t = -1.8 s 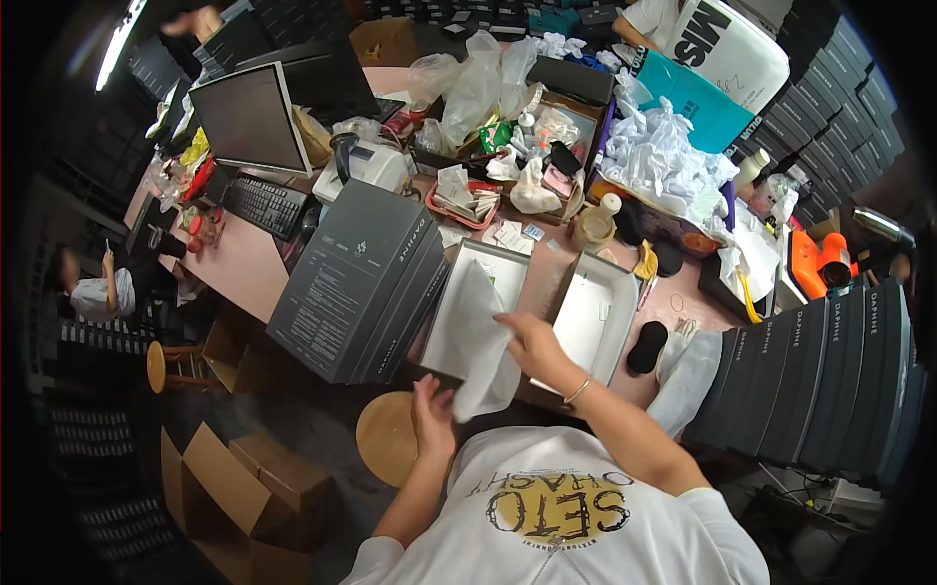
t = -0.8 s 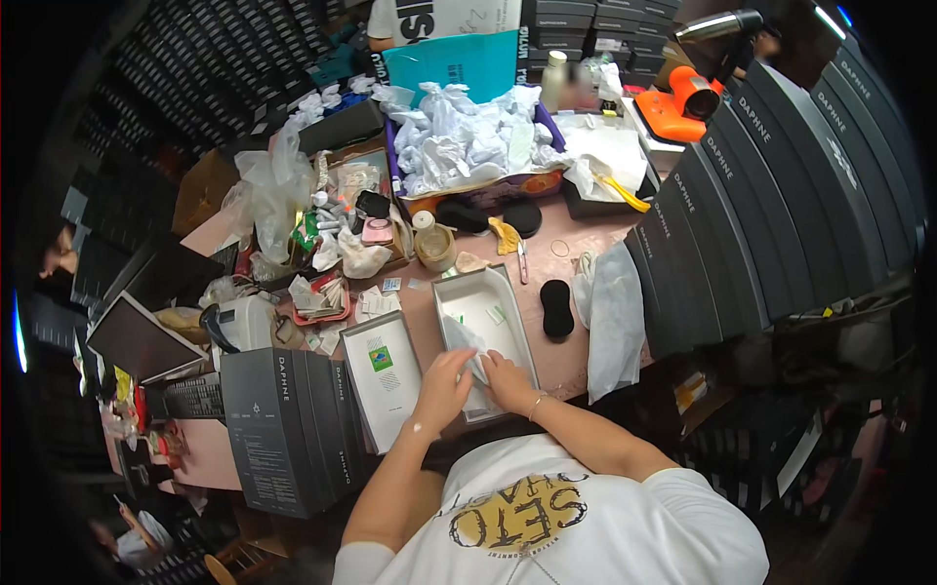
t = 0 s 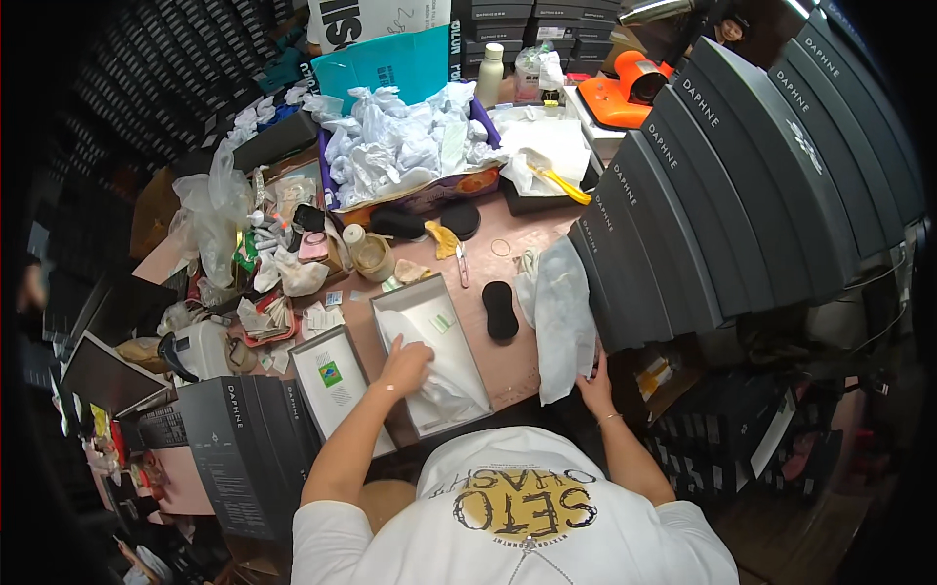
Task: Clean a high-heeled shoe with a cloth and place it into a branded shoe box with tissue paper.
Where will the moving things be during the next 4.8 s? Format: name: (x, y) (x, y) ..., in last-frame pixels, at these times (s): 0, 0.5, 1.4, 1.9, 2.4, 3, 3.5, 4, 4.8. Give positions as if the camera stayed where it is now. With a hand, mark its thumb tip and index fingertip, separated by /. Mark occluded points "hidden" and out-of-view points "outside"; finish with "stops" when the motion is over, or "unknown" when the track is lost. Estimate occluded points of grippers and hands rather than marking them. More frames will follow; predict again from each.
shoe wrapped in white dust bag: (436, 386) (435, 384) (413, 391) (405, 360) hidden hidden hidden hidden hidden
shoe wrapped in white dust bag: (564, 319) (567, 298) (570, 373) (465, 345) (423, 349) hidden hidden hidden hidden
grey shoe box base: (430, 355) (430, 355) (430, 355) (430, 355) (430, 355) (420, 367) (412, 374) (685, 148) (693, 86)
grey shoe box lid with white logo: (334, 389) (334, 389) (334, 389) (334, 389) (340, 398) (415, 348) (412, 360) (442, 52) (791, 64)
left hand: (422, 368)/(429, 363) (454, 368)/(444, 375) (548, 353)/(530, 308) (437, 375)/(426, 358) (388, 414)/(382, 401) (388, 392)/(391, 382) (404, 407)/(390, 391) (384, 378)/(487, 261) (204, 444)/(191, 445)
right hand: (574, 376)/(599, 349) (599, 253)/(591, 240) (574, 395)/(561, 352) (465, 357)/(464, 337) (448, 372)/(436, 342) (446, 365)/(457, 350) (449, 394)/(456, 364) (661, 512)/(815, 421) (489, 434)/(478, 402)

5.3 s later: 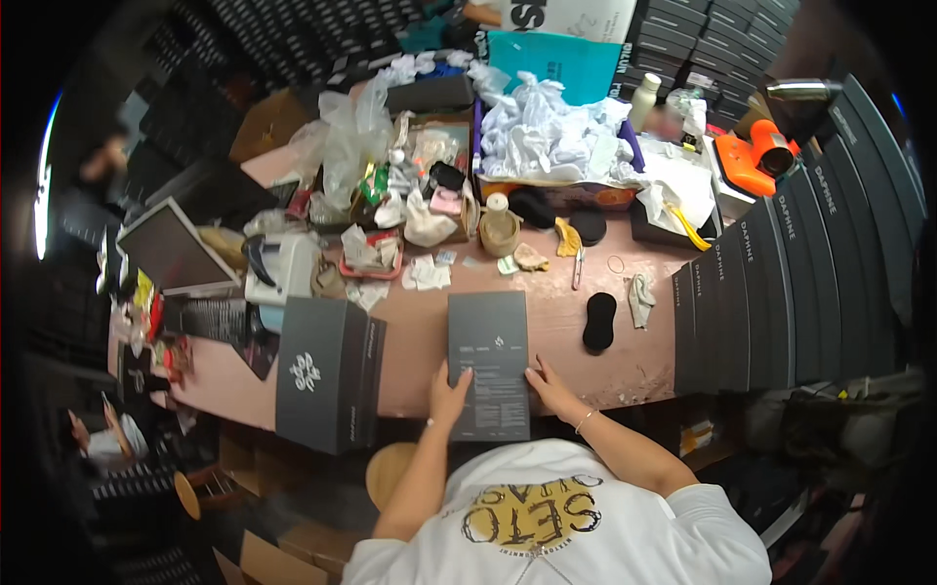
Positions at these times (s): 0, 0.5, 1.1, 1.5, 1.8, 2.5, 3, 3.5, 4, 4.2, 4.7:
grey shoe box base: (488, 366) (502, 348) (520, 360) (533, 327) stops
grey shoe box lid with white logo: (488, 374) (526, 349) (539, 344) (425, 335) (413, 331) stops
white dust bag: hidden hidden hidden (544, 348) (547, 360) (593, 351) (619, 352) (499, 363) (518, 370) (484, 346) (492, 351)
black high-heeled shoe: hidden hidden hidden hidden hidden (594, 352) (619, 355) (503, 370) (541, 394) (513, 373) (510, 366)
left hand: (469, 370)/(458, 359) (456, 376)/(464, 373) (501, 359)/(511, 363) (407, 342)/(382, 314) (519, 364)/(523, 326) (509, 376)/(517, 365) (549, 357)/(544, 313) (457, 338)/(499, 327) (483, 351)/(508, 350) (459, 333)/(481, 317) (424, 321)/(456, 307)
right hand: (525, 366)/(532, 355) (528, 447)/(508, 409) (585, 349)/(572, 361) (500, 410)/(510, 380) (558, 345)/(553, 316) (604, 331)/(591, 328) (634, 347)/(625, 327) (534, 321)/(525, 336) (505, 310)/(505, 308) (561, 299)/(558, 305) (558, 397)/(552, 356)

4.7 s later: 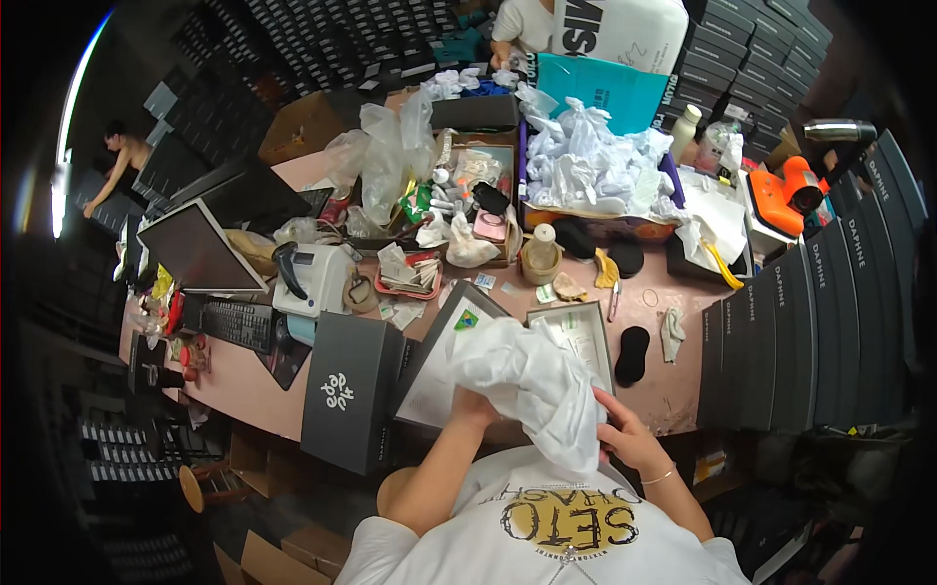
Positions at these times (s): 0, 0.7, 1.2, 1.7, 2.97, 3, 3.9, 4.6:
white dust bag: (534, 383) (502, 299) (520, 320) stops
black high-heeled shoe: (549, 398) (621, 377) (535, 389) (515, 382) (530, 407) (530, 407) (538, 404) (530, 380)
white tissue paper wad: hidden (616, 377) (540, 393) (576, 367) (587, 325) (587, 325) (587, 325) (576, 324)
left hand: (466, 349)/(498, 335) (521, 373)/(520, 368) (541, 437)/(541, 403) (525, 418)/(515, 386) (528, 354)/(528, 340) (529, 353)/(530, 339) (540, 348)/(530, 332) (558, 414)/(520, 382)
right hand: (594, 429)/(589, 389) (657, 392)/(653, 361) (544, 415)/(549, 380) (563, 379)/(568, 354) (538, 438)/(529, 424) (545, 446)/(532, 430) (545, 421)/(532, 404) (576, 335)/(574, 317)

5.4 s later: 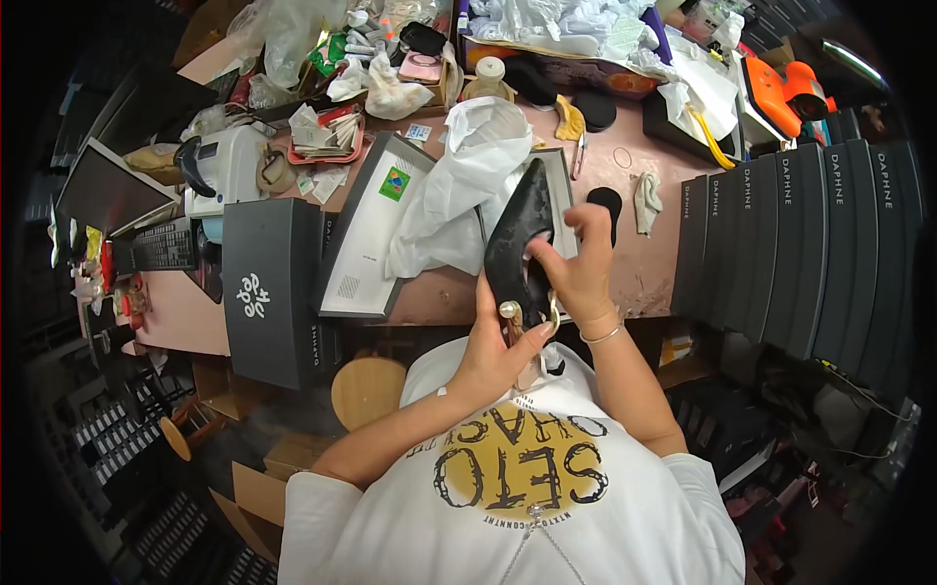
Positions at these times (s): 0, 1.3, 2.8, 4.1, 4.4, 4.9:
black high-heeled shoe: (521, 260) (558, 275) (508, 232) (504, 257) (505, 261) (498, 255)
small white cleaning cloth: (646, 202) (646, 202) (646, 202) (641, 208) (595, 291) (587, 264)
left hand: (547, 326)/(507, 258) (524, 276)/(527, 248) (530, 279)/(525, 240) (539, 320)/(530, 292) (541, 326)/(533, 294) (542, 316)/(529, 294)
right hand: (536, 241)/(558, 203) (555, 273)/(570, 208) (552, 335)/(564, 263) (654, 197)/(650, 188) (597, 282)/(588, 265) (577, 249)/(569, 240)

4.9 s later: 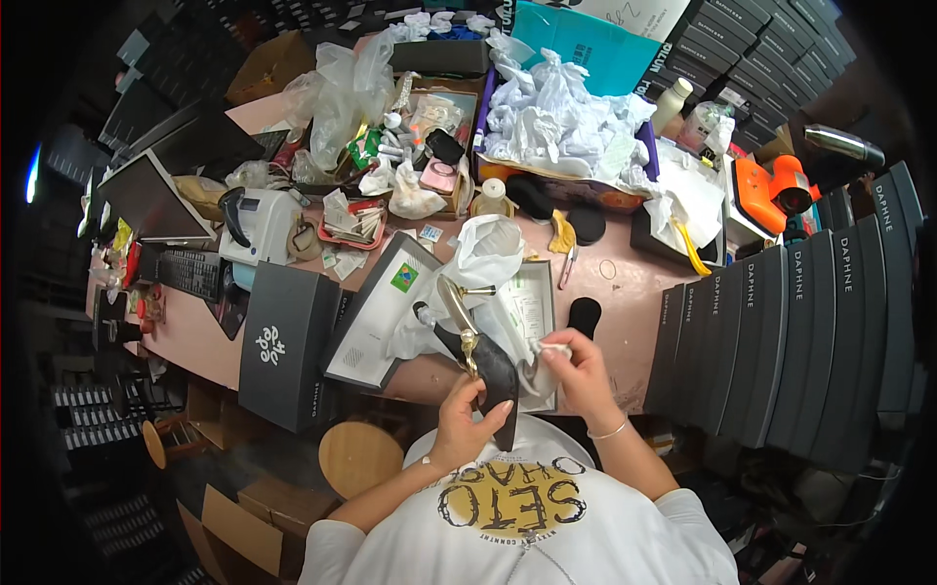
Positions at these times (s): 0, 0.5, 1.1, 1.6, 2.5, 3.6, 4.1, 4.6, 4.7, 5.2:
black high-heeled shoe: (479, 352) (457, 353) (456, 358) (449, 360) (490, 358) stops
small white cleaning cloth: (549, 366) (511, 195) (578, 198) (497, 189) (519, 413) (523, 392) (524, 409) (530, 389) (530, 383) (525, 393)
clear bottle with white cap: (492, 200) (492, 200) (530, 199) (487, 202) (493, 198) stops
left hand: (509, 405)/(500, 386) (490, 394)/(480, 382) (487, 396)/(480, 384) (488, 403)/(483, 386) (507, 421)/(509, 391) (508, 425)/(511, 397) stops
right hand: (543, 353)/(538, 345) (510, 197)/(507, 184) (565, 195)/(581, 184) (494, 199)/(491, 176) (526, 434)/(520, 416) (523, 418)/(523, 397) (528, 430)/(525, 414) (531, 412)/(533, 394) (530, 408)/(533, 388) (527, 413)/(529, 397)

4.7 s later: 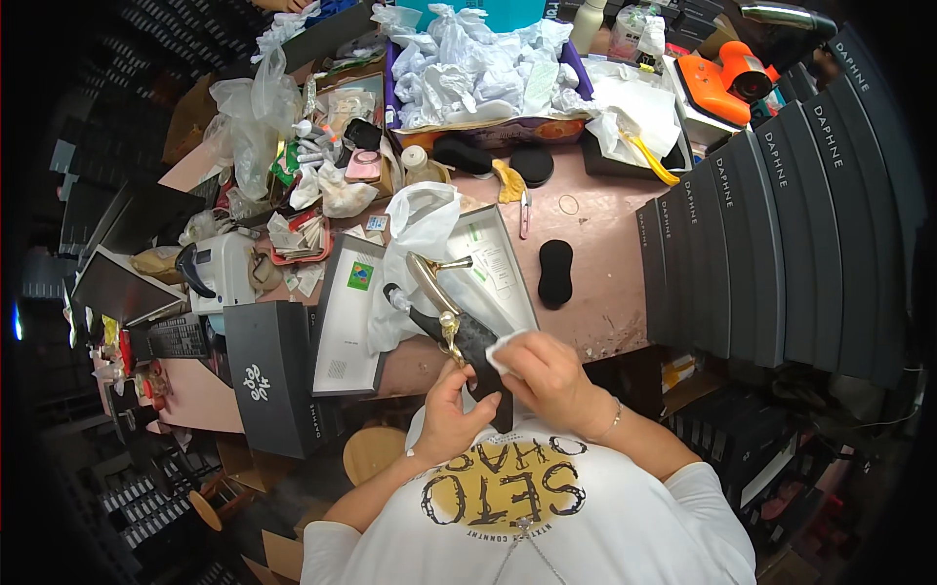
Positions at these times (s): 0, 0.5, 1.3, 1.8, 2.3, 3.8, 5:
small white cleaning cloth: (502, 351) (499, 363) (543, 321) (516, 382) (492, 375) (494, 395) (483, 375)
left hand: (497, 397)/(493, 366) (497, 396)/(493, 366) (498, 390)/(493, 362) (488, 399)/(487, 375) (491, 408)/(483, 381) stops
right hand: (509, 377)/(501, 358) (506, 384)/(499, 368) (537, 326)/(535, 308) (522, 404)/(513, 389) (502, 406)/(487, 387) (501, 416)/(489, 403) (496, 385)/(486, 371)

